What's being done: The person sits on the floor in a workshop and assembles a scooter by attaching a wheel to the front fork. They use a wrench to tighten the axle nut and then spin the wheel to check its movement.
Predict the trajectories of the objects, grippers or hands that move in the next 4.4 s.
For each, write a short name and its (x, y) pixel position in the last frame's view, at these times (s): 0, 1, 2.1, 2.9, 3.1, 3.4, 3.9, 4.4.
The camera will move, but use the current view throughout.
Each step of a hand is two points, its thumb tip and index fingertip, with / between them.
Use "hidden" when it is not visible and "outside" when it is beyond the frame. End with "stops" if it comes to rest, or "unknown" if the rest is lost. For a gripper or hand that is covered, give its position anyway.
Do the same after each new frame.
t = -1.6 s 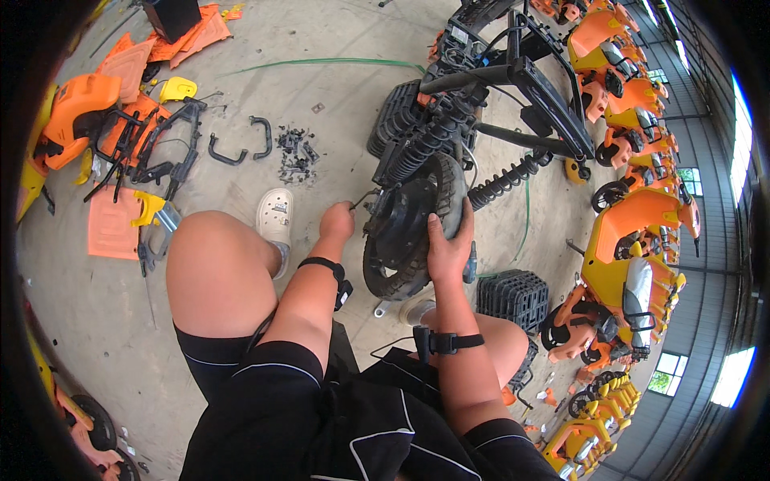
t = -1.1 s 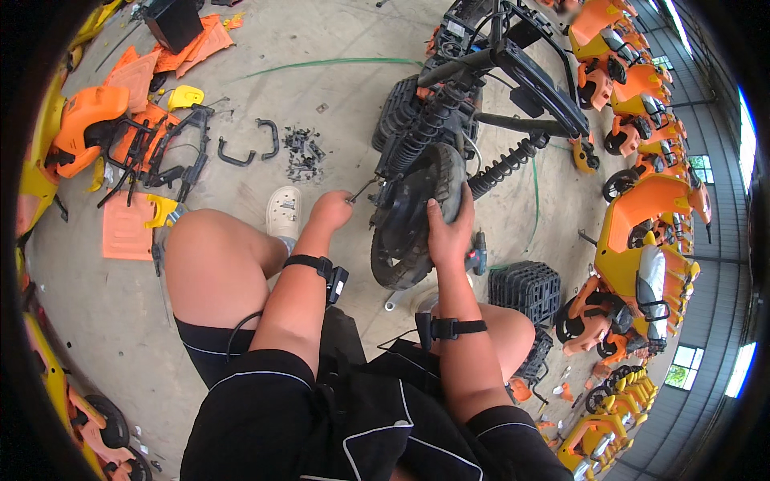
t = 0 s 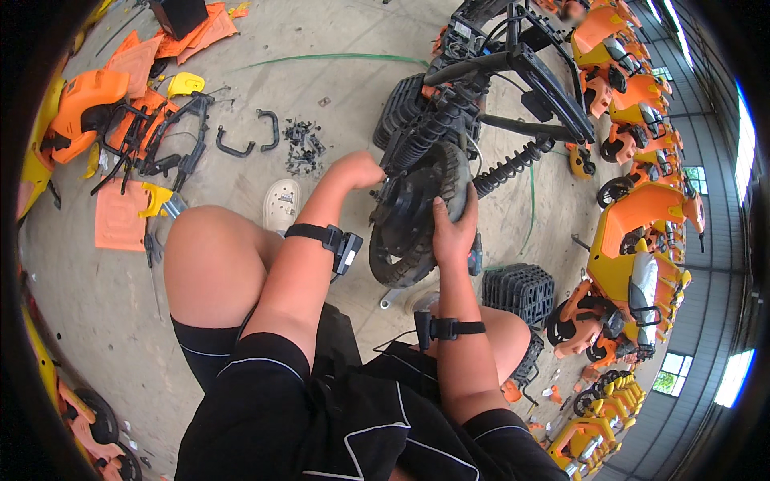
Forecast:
L-shaped metal socket wrench: (384, 180) (363, 188) (376, 181) (379, 169) (387, 170) (385, 178) (389, 171) (379, 179)
left hand: (378, 179)/(365, 180) (354, 199)/(350, 197) (359, 179)/(357, 178) (383, 158)/(368, 162) (390, 153)/(377, 158) (384, 152)/(371, 162) (392, 169)/(376, 176) (365, 199)/(362, 206)

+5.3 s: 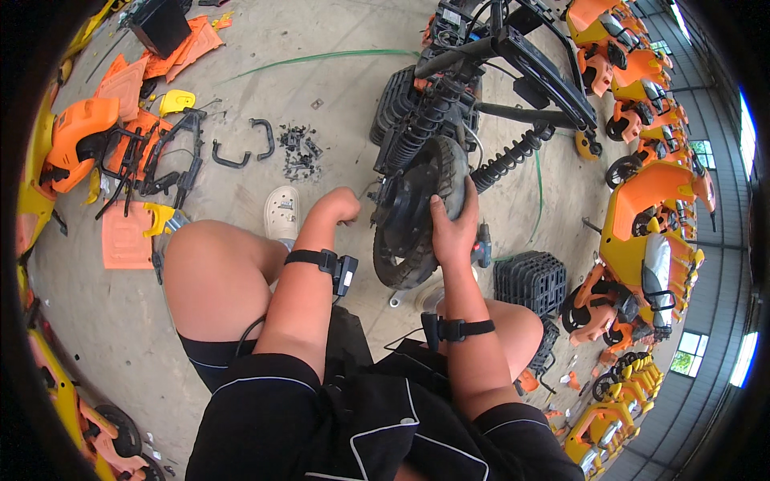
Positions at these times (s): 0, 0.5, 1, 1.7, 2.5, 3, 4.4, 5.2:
L-shaped metal socket wrench: (365, 191) (370, 183) (381, 178) (373, 186) (358, 186) (378, 179) (361, 197) (346, 165)
left hand: (352, 213)/(351, 218) (352, 185)/(348, 186) (371, 167)/(363, 170) (368, 204)/(360, 212) (340, 200)/(341, 199) (367, 169)/(362, 170) (362, 211)/(352, 216) (338, 187)/(331, 185)
right hand: (437, 199)/(470, 179) (440, 196)/(471, 178) (439, 195)/(470, 176) (439, 193)/(469, 175) (437, 195)/(468, 177) (440, 194)/(469, 175) (438, 191)/(468, 174) (422, 213)/(466, 180)

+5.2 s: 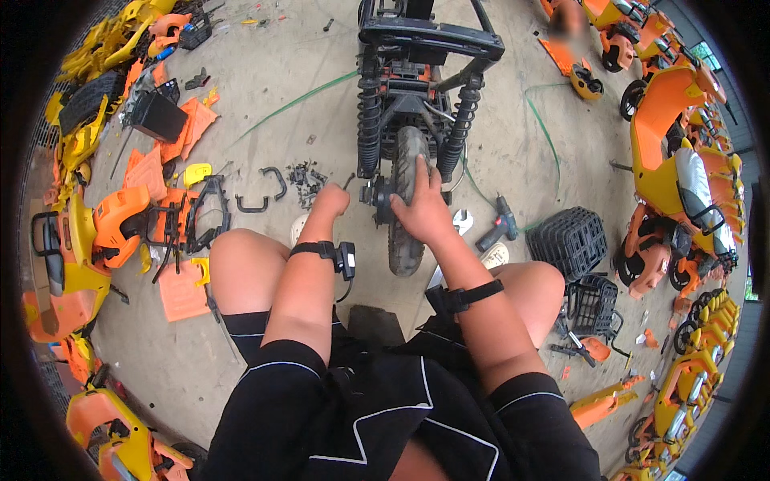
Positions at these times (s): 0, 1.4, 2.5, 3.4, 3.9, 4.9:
L-shaped metal socket wrench: (348, 182) hidden (360, 204) (355, 201) (363, 201) (358, 187)
left hand: (346, 202)/(341, 202) (371, 162)/(363, 168) (361, 224)/(356, 214) (358, 232)/(351, 213) (365, 220)/(363, 221) (355, 176)/(353, 191)
right hand: (399, 199)/(430, 157) (413, 196)/(438, 162) (395, 194)/(429, 155) (396, 178)/(426, 163) (397, 199)/(440, 165) (411, 195)/(446, 164)

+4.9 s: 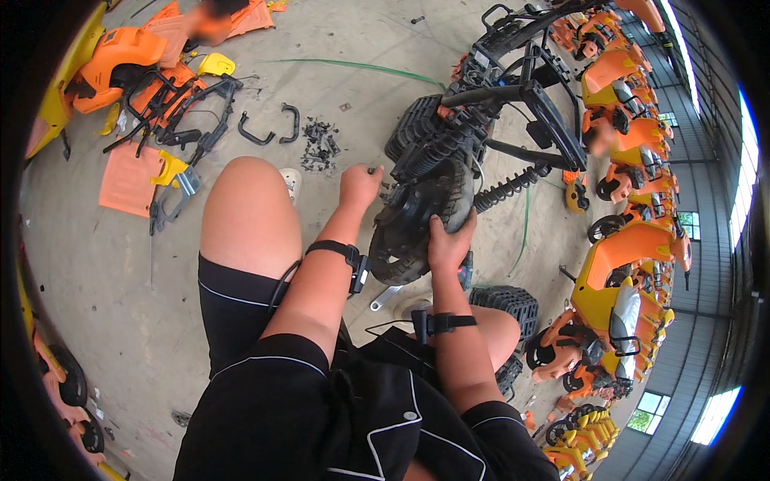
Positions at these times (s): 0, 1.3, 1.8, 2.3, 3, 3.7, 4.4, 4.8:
L-shaped metal socket wrench: (377, 178) (386, 167) (368, 197) (368, 193) (368, 184) (383, 176) stops
left hand: (381, 167)/(369, 178) (396, 162)/(381, 171) (364, 203)/(361, 209) (356, 205)/(357, 199) (356, 181)/(353, 181) (382, 158)/(373, 158) (393, 152)/(379, 154) (393, 157)/(377, 163)

